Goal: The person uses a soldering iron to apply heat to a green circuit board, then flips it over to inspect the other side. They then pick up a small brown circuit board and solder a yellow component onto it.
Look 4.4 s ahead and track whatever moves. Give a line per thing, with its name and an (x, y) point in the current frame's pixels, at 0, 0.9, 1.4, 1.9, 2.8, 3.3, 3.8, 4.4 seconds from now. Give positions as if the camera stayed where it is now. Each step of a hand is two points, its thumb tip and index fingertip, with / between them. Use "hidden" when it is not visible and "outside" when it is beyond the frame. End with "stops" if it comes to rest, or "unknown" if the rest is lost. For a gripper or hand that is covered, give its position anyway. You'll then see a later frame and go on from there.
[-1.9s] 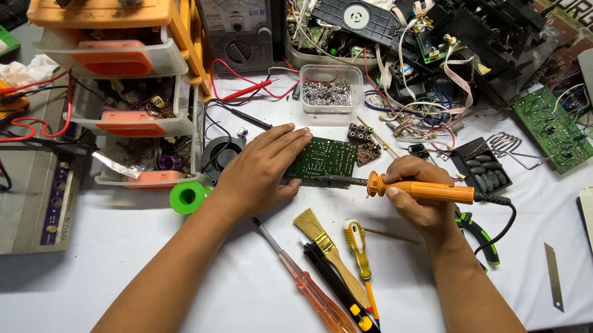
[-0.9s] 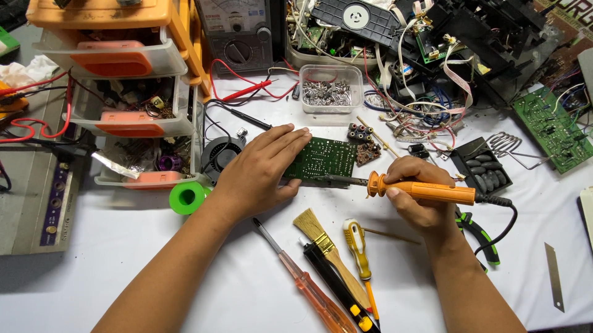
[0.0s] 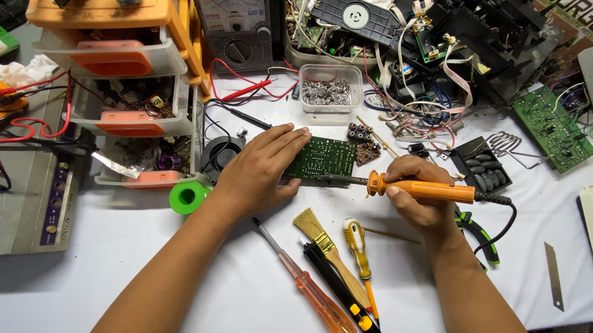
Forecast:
orange soldering iron: (408, 188) (432, 182) (463, 175) (479, 172) (477, 186) (429, 197) (407, 195) (400, 195)
small green and brown circuit board: (315, 160) (316, 159) (317, 163) (320, 172) (324, 155) (320, 165) (318, 169) (317, 170)
left hand: (295, 178)/(308, 137) (301, 181)/(305, 139) (325, 198)/(296, 149) (290, 161)/(318, 142) (311, 185)/(309, 125) (319, 191)/(304, 139) (318, 196)/(303, 144) (318, 198)/(303, 145)
right hand: (389, 187)/(388, 180) (414, 177)/(414, 173) (451, 172)/(452, 164) (466, 167)/(471, 166) (474, 185)/(474, 173) (424, 195)/(424, 183) (401, 190)/(398, 183) (391, 190)/(388, 182)

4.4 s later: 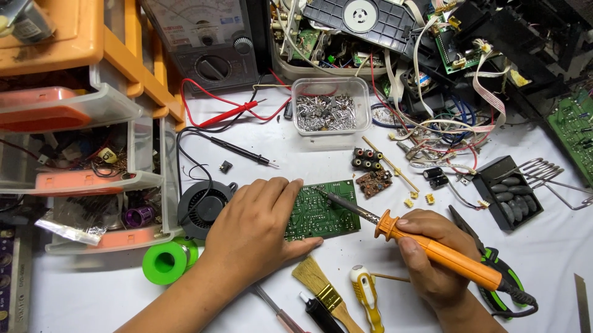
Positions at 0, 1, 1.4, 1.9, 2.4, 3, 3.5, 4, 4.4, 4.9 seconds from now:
orange soldering iron: (417, 242) (411, 247) (411, 248) (407, 253) (408, 253) (408, 253) (409, 253) (414, 255) (416, 256) (439, 249)
right hand: (406, 236)/(401, 224) (400, 241)/(397, 230) (399, 242)/(396, 230) (396, 246)/(393, 235) (397, 248)/(395, 235) (397, 247)/(395, 234) (398, 247)/(395, 234) (404, 249)/(400, 235) (405, 250)/(400, 236) (431, 242)/(428, 230)

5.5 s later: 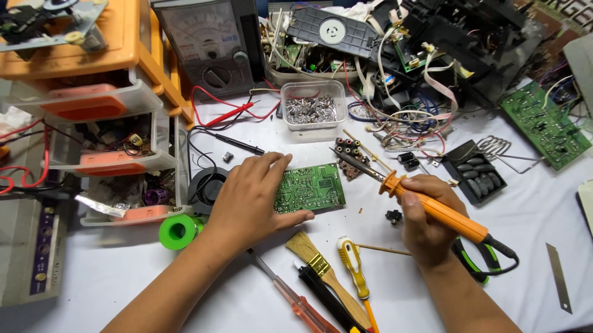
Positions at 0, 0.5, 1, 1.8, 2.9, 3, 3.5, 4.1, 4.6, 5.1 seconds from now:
orange soldering iron: (417, 201) (483, 208) outside outside (582, 187) stops
small green and brown circuit board: (308, 189) (305, 195) (305, 195) (305, 195) (306, 196) (307, 194) (319, 193) (321, 183) (313, 186) (309, 187)
left hand: (311, 216)/(287, 157) (264, 203)/(278, 161) (194, 222)/(206, 198) (240, 230)/(242, 203) (297, 225)/(289, 173) (298, 222)/(291, 168) (294, 199)/(297, 176) (307, 219)/(272, 157) (303, 219)/(262, 141) (286, 204)/(282, 152)
right hand: (411, 193)/(407, 184) (474, 195)/(466, 184) outside (588, 158)/(578, 164) (503, 231)/(494, 231) (474, 235)/(468, 232) (357, 178)/(354, 156) (368, 197)/(368, 191) (359, 205)/(361, 197) (357, 202)/(355, 197)

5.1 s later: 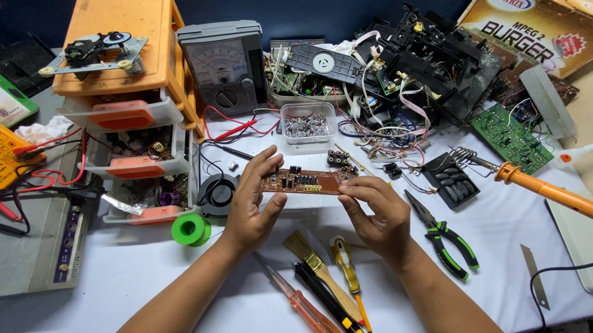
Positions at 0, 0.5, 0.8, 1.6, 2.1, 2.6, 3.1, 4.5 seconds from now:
small green and brown circuit board: (302, 181) (303, 182) (302, 181) (305, 180) (298, 173) (312, 177) (342, 159) (301, 188)
left hand: (282, 195)/(279, 155) (282, 189)/(286, 168) (283, 189)/(284, 166) (287, 195)/(284, 161) (281, 191)/(274, 158) (301, 210)/(302, 168) (272, 207)/(267, 186) (240, 196)/(243, 191)
right hand: (342, 194)/(340, 190) (340, 193)/(339, 189) (340, 192)/(338, 188) (343, 190)/(339, 172) (374, 169)/(374, 155) (353, 180)/(347, 162) (375, 168)/(378, 149) (331, 196)/(326, 183)

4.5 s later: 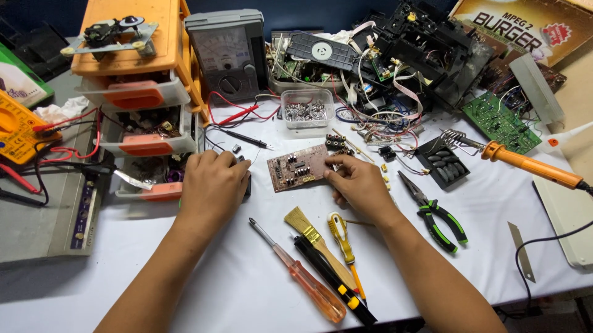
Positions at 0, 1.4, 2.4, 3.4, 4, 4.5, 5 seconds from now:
tiny yellow component: hidden (372, 171) (342, 166) (315, 182) (314, 178) (310, 183) (308, 184)
left hand: (243, 173)/(246, 169) (268, 161)/(272, 145) (297, 174)/(306, 160) (308, 184)/(312, 177) (308, 180)/(310, 176) (308, 185)/(309, 184) (309, 185)/(307, 186)
right hand: (328, 175)/(324, 163) (376, 175)/(371, 169) (345, 172)/(343, 164) (318, 191)/(318, 184) (319, 187)/(317, 176) (315, 185)/(314, 177) (314, 189)/(312, 181)

